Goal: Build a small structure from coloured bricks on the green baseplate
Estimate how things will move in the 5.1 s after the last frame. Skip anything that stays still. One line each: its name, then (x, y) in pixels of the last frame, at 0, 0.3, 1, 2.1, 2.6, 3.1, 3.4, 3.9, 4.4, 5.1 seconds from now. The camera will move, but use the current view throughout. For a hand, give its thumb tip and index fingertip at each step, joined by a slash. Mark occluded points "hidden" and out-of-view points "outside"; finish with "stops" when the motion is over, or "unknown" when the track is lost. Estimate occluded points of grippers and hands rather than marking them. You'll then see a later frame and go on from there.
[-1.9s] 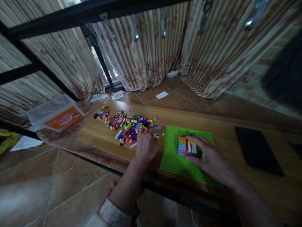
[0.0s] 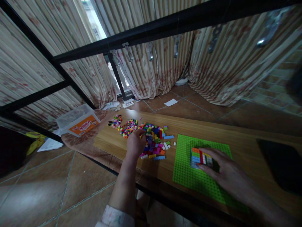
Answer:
dark green brick: hidden hidden (149, 129) (214, 151) (212, 157) (209, 157) (209, 158) stops
left hand: (143, 135)/(146, 132) (143, 137)/(149, 129) (150, 133)/(151, 126) (198, 152)/(196, 153) (193, 152)/(193, 153) (196, 154)/(195, 154) (196, 154)/(195, 155) (196, 155)/(196, 156) (194, 155)/(195, 155) (194, 157)/(196, 157)
right hand: (200, 165)/(198, 150) (200, 164)/(197, 150) (200, 164)/(197, 150) (217, 156)/(215, 153) (215, 159)/(215, 160) (209, 159)/(213, 161) (207, 161)/(210, 166) (209, 166)/(207, 156) (218, 153)/(216, 149) (210, 155)/(211, 151)

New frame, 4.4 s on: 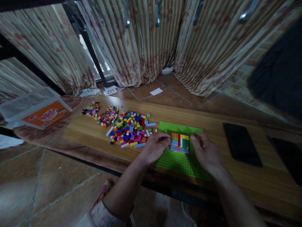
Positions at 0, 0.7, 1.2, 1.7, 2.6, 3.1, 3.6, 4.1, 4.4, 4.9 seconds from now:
narrow white brick: (148, 132) (148, 132) (148, 132) (148, 132) (163, 135) (173, 136) (189, 144) (192, 144) (190, 143) (188, 144)
left hand: (173, 140)/(174, 140) (173, 142)/(175, 142) (150, 130)/(151, 129) (135, 129)/(138, 129) (147, 135)/(147, 132) (172, 142)/(173, 133) (191, 152)/(194, 140) (169, 140)/(170, 132) (171, 142)/(172, 134) (172, 143)/(173, 134)
right hand: (193, 136)/(192, 133) (186, 139)/(188, 135) (186, 140)/(186, 135) (204, 135)/(197, 133) (193, 138)/(191, 136) (192, 137)/(188, 137) (192, 145)/(186, 141) (192, 144)/(192, 142) (188, 143)/(190, 142) (187, 142)/(188, 145)

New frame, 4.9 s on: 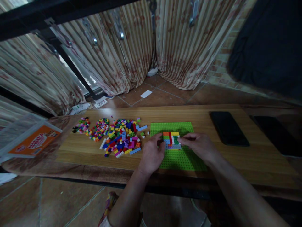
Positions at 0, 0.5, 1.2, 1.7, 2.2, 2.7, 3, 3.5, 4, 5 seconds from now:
long light blue brick: (135, 151) (135, 151) (135, 151) (136, 151) (137, 151) (150, 147) (165, 146) (172, 147) (162, 146) hidden
left hand: (164, 142)/(164, 134) (164, 142)/(165, 135) (164, 144)/(165, 137) (136, 141)/(141, 139) (135, 154)/(136, 154) (147, 150)/(150, 150) (162, 148)/(165, 148) (171, 147)/(172, 150) (148, 140)/(150, 145) (119, 153)/(123, 150)
right hand: (178, 139)/(179, 141) (175, 139)/(180, 143) (176, 136)/(181, 145) (180, 133)/(186, 142) (184, 128)/(186, 135) (183, 128)/(184, 132) (173, 146)/(171, 142) (174, 150)/(171, 149) (165, 150)/(165, 149) (133, 148)/(132, 142)

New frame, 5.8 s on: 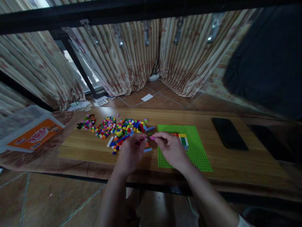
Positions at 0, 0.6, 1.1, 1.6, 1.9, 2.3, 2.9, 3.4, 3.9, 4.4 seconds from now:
small pink brick: (152, 137) (176, 144) (177, 146) stops
left hand: (147, 142)/(149, 138) (174, 144)/(178, 144) (168, 145)/(173, 144) (172, 144)/(174, 144) (172, 144)/(174, 145) (172, 144)/(174, 145) (134, 135)/(134, 134) (133, 154)/(137, 152) (145, 151)/(147, 151) (145, 146)/(147, 147)
right hand: (155, 138)/(150, 139) (179, 144)/(176, 144) (180, 146)/(177, 147) (178, 144)/(177, 146) (178, 144)/(178, 147) (179, 143)/(180, 144) (187, 133)/(186, 134) (180, 136)/(181, 138) (196, 129)/(195, 130) (193, 131)/(192, 132)

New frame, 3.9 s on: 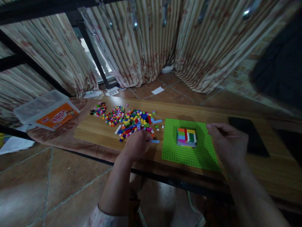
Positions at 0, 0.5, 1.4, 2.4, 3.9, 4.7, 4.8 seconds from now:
narrow yellow brick: hidden hidden (140, 141) (191, 127) hidden (191, 139) (190, 140)
left hand: (150, 142)/(152, 142) (150, 137)/(152, 138) (131, 133)/(136, 130) (148, 140)/(154, 142) (186, 153)/(192, 143) (184, 153)/(190, 141) (184, 152)/(189, 142)
right hand: (207, 125)/(206, 127) (204, 127)/(203, 129) (143, 143)/(139, 142) (195, 129)/(192, 127) (206, 135)/(202, 135) (192, 139)/(194, 138) (193, 139)/(194, 138)

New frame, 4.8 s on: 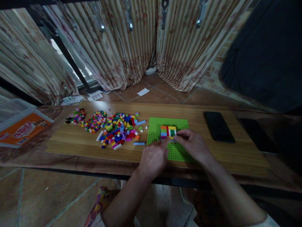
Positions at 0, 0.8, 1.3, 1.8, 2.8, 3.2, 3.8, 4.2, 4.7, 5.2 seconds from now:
left hand: (167, 150)/(171, 139) (167, 150)/(169, 139) (169, 150)/(172, 139) (167, 151)/(171, 138) (164, 145)/(167, 135) (140, 130)/(143, 127) (149, 129)/(152, 131) (167, 140)/(167, 141) (169, 137)/(170, 138) (169, 136)/(171, 137)
right hand: (174, 136)/(176, 135) (176, 138)/(174, 139) (176, 138)/(175, 140) (181, 134)/(178, 137) (176, 136)/(176, 138) (178, 133)/(177, 136) (182, 131)/(181, 136) stops

